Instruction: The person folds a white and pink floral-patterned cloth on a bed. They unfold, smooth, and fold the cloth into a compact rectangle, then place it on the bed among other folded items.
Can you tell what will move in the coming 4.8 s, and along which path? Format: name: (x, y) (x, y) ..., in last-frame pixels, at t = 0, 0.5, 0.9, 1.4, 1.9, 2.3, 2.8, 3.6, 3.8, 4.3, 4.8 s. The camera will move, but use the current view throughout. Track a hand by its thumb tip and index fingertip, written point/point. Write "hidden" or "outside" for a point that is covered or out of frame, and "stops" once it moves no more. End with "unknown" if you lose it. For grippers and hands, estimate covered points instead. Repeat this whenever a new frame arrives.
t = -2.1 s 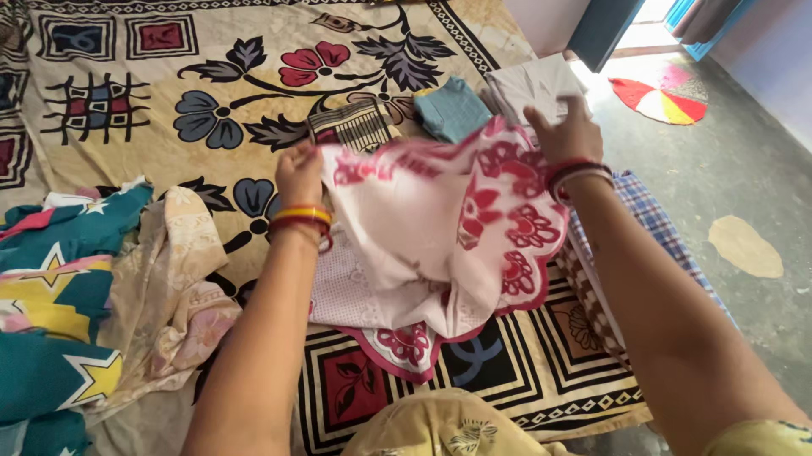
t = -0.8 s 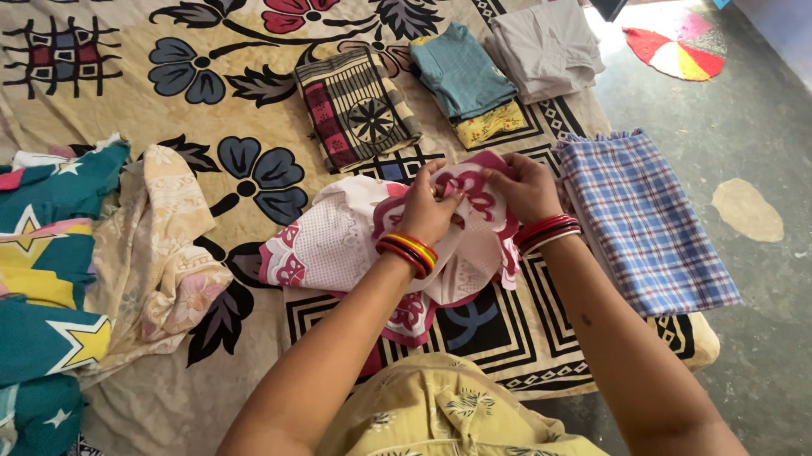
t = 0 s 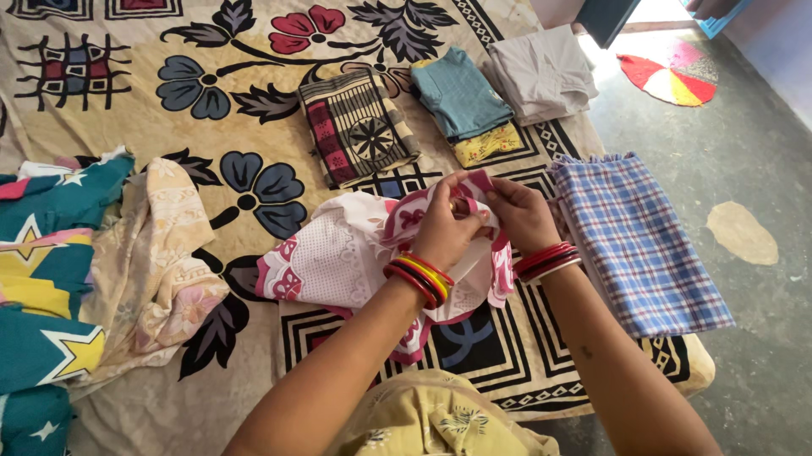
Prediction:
white and pink floral cloth: (378, 260) (404, 272) (416, 270) (429, 234) (435, 179) (423, 94) (437, 47) (524, 71) (540, 75) (530, 52) (467, 37)
left hand: (483, 215)/(466, 177) (425, 186)/(425, 158) (422, 229)/(398, 195) (348, 140)/(355, 137) (323, 20)/(325, 16) outside outside outside outside outside unknown
right hand: (488, 195)/(480, 184) (502, 215)/(496, 203) (528, 209)/(518, 197) (592, 120)/(598, 103) (630, 4)/outside outside outside outside outside outside outside

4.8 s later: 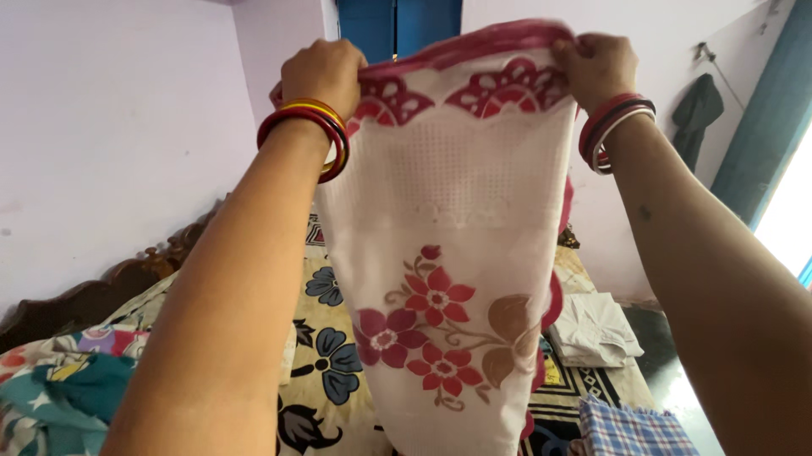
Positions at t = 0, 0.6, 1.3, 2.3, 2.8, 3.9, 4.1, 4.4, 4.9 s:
white and pink floral cloth: (444, 253) (431, 351) (440, 454) (427, 433) (341, 283) (366, 410) (367, 435) (358, 418) (347, 324)
left hand: (344, 77)/(362, 71) (332, 223)/(340, 219) outside/(370, 455) (390, 421)/(395, 420) (305, 309)/(308, 308) outside outside outside (274, 274)/(275, 280)
right hand: (552, 49)/(557, 58) (502, 209)/(495, 192) (479, 437)/(468, 414) (457, 407)/(465, 409) (394, 293)/(403, 271) outside outside outside (394, 264)/(401, 262)

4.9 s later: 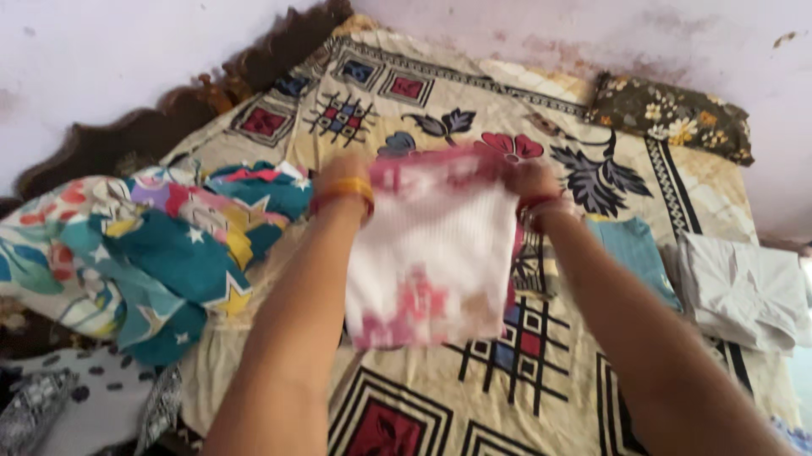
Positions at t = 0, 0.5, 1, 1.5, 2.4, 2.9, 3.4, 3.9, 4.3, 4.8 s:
white and pink floral cloth: (431, 247) (450, 102) (493, 270) (511, 364) (485, 326) (488, 328) (493, 314) (507, 316) (505, 316) (520, 310)
left hand: (349, 169)/(349, 175) outside (430, 294)/(421, 262) outside outside outside (607, 390)/(618, 375) (603, 385)/(604, 383) (610, 382)/(610, 375) (611, 379)/(611, 371)
right hand: (506, 176)/(515, 175) outside/(601, 2) (618, 209)/(613, 206) (705, 435)/(690, 430) outside/(591, 445) (622, 443)/(649, 427) (626, 447)/(648, 430) (640, 447)/(654, 437) (646, 444)/(659, 447) (665, 446)/(670, 440)

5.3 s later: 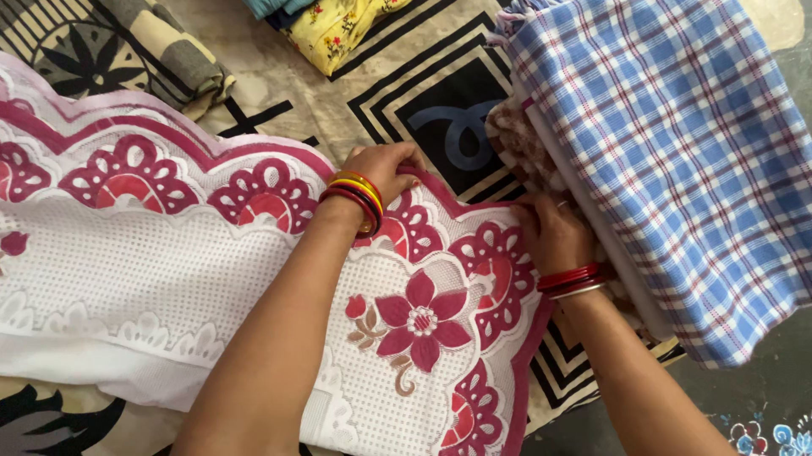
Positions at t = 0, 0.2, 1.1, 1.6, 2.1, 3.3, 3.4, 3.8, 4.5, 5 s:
white and pink floral cloth: (216, 260) (218, 260) (216, 266) (207, 273) (205, 298) (197, 330) (197, 325) (193, 306) (137, 260) (121, 255)
left hand: (417, 183)/(417, 169) (414, 186)/(423, 163) (416, 192)/(421, 171) (370, 292)/(353, 245) (426, 351)/(410, 307) (339, 432)/(313, 391) (337, 430)/(311, 390) (349, 409)/(334, 368) (272, 169)/(260, 146) (261, 166)/(252, 153)
right hand: (514, 207)/(523, 197) (497, 225)/(513, 201) (524, 238)/(532, 212) (459, 278)/(484, 232) (498, 257)/(529, 212) (358, 414)/(368, 358) (338, 411)/(346, 354) (380, 344)/(396, 299) (385, 208)/(394, 180) (382, 196)/(398, 181)

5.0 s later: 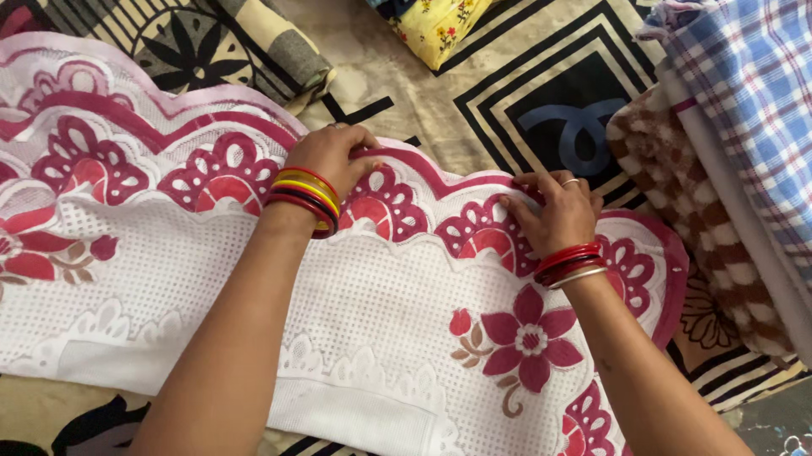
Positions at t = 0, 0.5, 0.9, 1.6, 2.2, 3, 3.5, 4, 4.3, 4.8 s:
white and pink floral cloth: (241, 260) (247, 256) (242, 258) (285, 287) (280, 270) (217, 222) (199, 232) (182, 245) (195, 242) (194, 245)
folded beige, black and red striped cloth: (190, 43) (190, 43) (190, 43) (190, 43) (190, 43) outside outside stops
left hand: (380, 167)/(370, 152) (379, 159)/(372, 149) (378, 149)/(369, 136) (294, 241)/(253, 194) (275, 254)/(240, 216) (220, 53)/(157, 2) (254, 85)/(202, 36) (37, 164)/(12, 139) (18, 145)/outside (63, 163)/outside
right hand: (504, 200)/(521, 183) (523, 186)/(532, 176) (528, 174)/(531, 162) (419, 252)/(426, 201) (280, 181)/(278, 134) outside (198, 15)/outside (124, 240)/(112, 183) (128, 235)/(114, 180) (147, 226)/(177, 192)

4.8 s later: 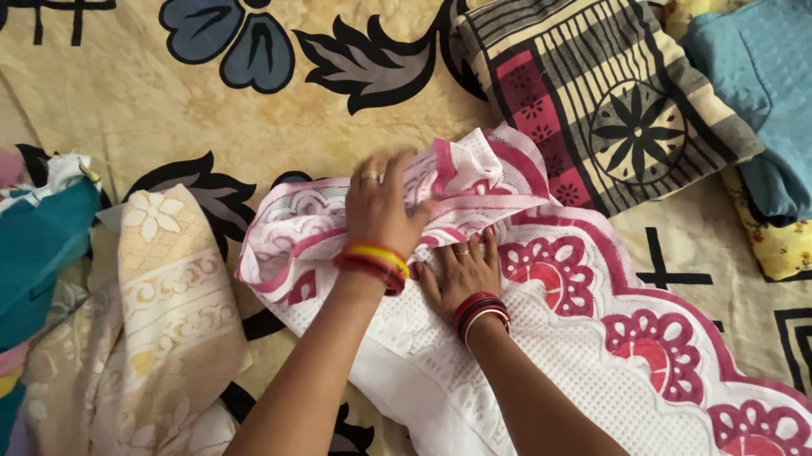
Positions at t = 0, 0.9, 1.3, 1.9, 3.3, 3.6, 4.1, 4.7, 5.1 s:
white and pink floral cloth: (488, 323) (493, 319) (504, 308) (489, 309) (491, 303) (493, 294) (496, 290) (496, 301) (491, 309)
left hand: (435, 205)/(409, 161) (461, 178)/(436, 167) unknown
right hand: (420, 267)/(447, 244) (420, 266)/(444, 241) (420, 268)/(443, 235) (418, 266)/(442, 234) (425, 264)/(447, 230) (425, 263)/(447, 228) (424, 260)/(452, 215) (429, 258)/(451, 207) (428, 259)/(447, 208)

